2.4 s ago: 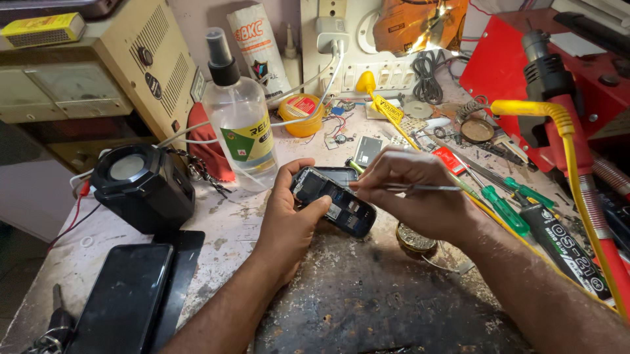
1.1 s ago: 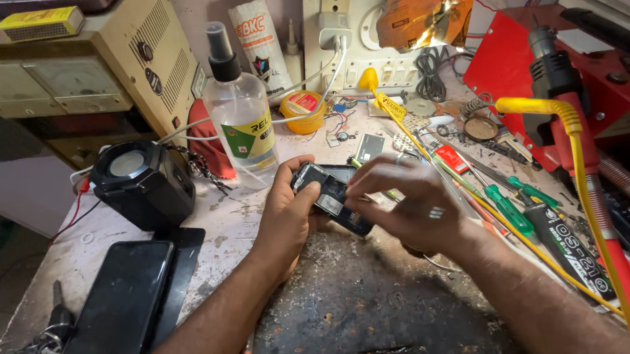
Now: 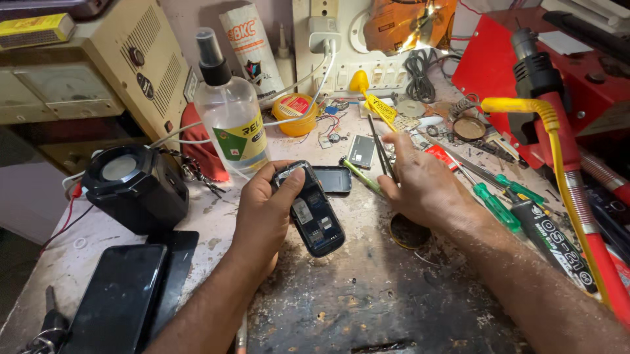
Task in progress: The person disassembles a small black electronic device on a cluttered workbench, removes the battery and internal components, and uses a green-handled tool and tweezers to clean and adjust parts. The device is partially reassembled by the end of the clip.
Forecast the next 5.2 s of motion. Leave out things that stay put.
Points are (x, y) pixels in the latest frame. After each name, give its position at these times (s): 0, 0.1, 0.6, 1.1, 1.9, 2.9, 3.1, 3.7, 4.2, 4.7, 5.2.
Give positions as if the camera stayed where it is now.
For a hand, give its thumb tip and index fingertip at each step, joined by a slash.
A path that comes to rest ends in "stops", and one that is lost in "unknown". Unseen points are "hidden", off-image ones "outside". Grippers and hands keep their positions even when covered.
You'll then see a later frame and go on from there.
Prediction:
small black keypad phone: (311, 209) (310, 211) (307, 215) (325, 223) (319, 242) (301, 196) (314, 206) stops
flat black phone battery: (361, 151) (361, 151) (361, 151) (359, 154) (368, 155) (335, 208) (345, 222) (347, 226) (344, 201) (352, 204) (360, 214)
metal tweezers: (382, 150) (377, 157) (380, 185) stops
left hand: (299, 173)/(303, 168) (302, 172)/(306, 169) (297, 177)/(298, 172) (322, 199)/(320, 167) (327, 209)/(344, 202) (328, 191)/(319, 191) (339, 210)/(330, 205) (342, 213)/(333, 211) (340, 195)/(333, 196) (347, 204)/(340, 199) (353, 213)/(351, 205)
right hand: (384, 180)/(389, 139) (380, 183)/(381, 151) (385, 171)/(386, 169) (359, 169)/(357, 144) (378, 143)/(360, 129) (384, 162)/(388, 162) (393, 185)/(398, 176) (427, 196)/(429, 191) (427, 199)/(432, 193) (417, 189)/(423, 183) (428, 195)/(419, 173)

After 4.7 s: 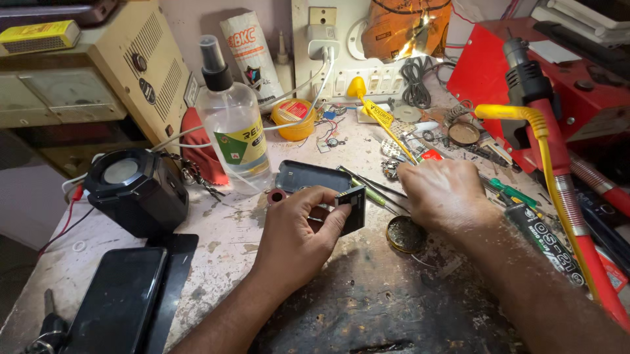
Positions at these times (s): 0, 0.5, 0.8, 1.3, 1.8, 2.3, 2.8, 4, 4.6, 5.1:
flat black phone battery: (351, 210) (359, 220) (361, 222) (360, 224) (358, 225) (354, 223) stops
thin flat metal scraper blade: hidden hidden (414, 181) (397, 184) (384, 153) (366, 167) (372, 165) (390, 175) stops
left hand: (346, 210)/(339, 205) (351, 219)/(349, 211) (351, 223)/(349, 213) (348, 226)/(348, 214) (351, 225)/(347, 213) (349, 223)/(341, 210) stops
right hand: (413, 195)/(419, 189) (424, 201)/(415, 179) (420, 195)/(413, 171) (400, 163)/(380, 151) (377, 156)/(388, 116) (349, 189)/(357, 167) (354, 199)/(355, 178) (357, 205)/(360, 200) stops

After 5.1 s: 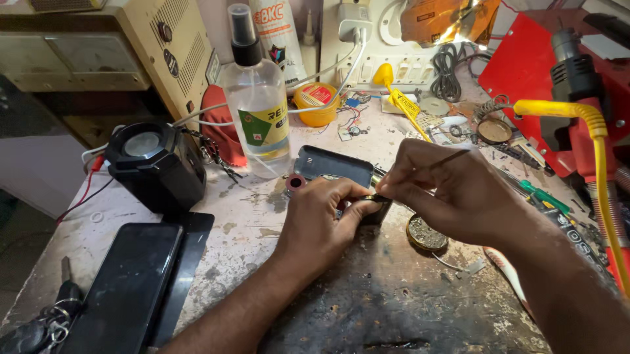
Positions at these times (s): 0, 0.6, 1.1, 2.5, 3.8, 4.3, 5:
thin flat metal scraper blade: (429, 167) (436, 145) (429, 170) (423, 168) (418, 172) (407, 169) (414, 167)
right hand: (385, 193)/(390, 190) (395, 179)/(402, 173) (393, 191)/(397, 188) (383, 188)/(395, 188) (380, 192)/(383, 189) (380, 192)/(389, 186) (382, 190)/(391, 184)

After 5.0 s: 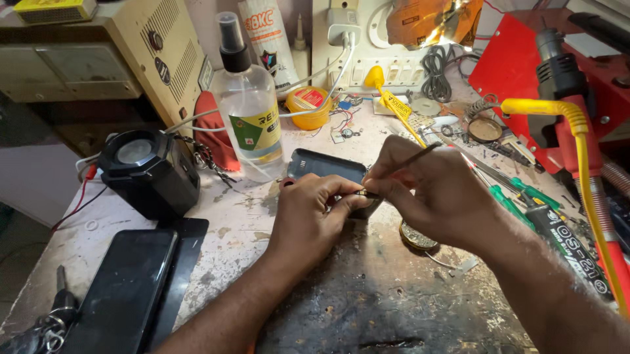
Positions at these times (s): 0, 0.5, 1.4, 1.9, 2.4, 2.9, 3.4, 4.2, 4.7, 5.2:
small black keypad phone: hidden hidden (317, 224) (317, 224) (326, 207) (331, 194) (332, 181) (337, 186) (323, 176) (328, 180)
flat black phone battery: (367, 205) (369, 204) (345, 185) (343, 175) (386, 153) (392, 149) (359, 168) (340, 195) hidden hidden
thin flat metal scraper blade: (402, 165) (403, 159) (406, 148) hidden hidden hidden hidden hidden hidden hidden
left hand: (359, 198)/(360, 187) (360, 201)/(357, 188) (337, 177)/(334, 165) (329, 162)/(313, 163) (362, 234)/(296, 186) (347, 217)/(307, 163) (290, 155)/(349, 156) (293, 165)/(351, 164) (323, 165)/(331, 139) (350, 204)/(316, 135)
right hand: (371, 189)/(380, 183) (368, 187)/(377, 177) (417, 178)/(415, 159) (362, 190)/(361, 179) (395, 146)/(389, 142) (403, 135)/(392, 135) (371, 171)/(371, 135) (346, 196)/(347, 167) (344, 198)/(332, 166) (368, 140)/(364, 124)

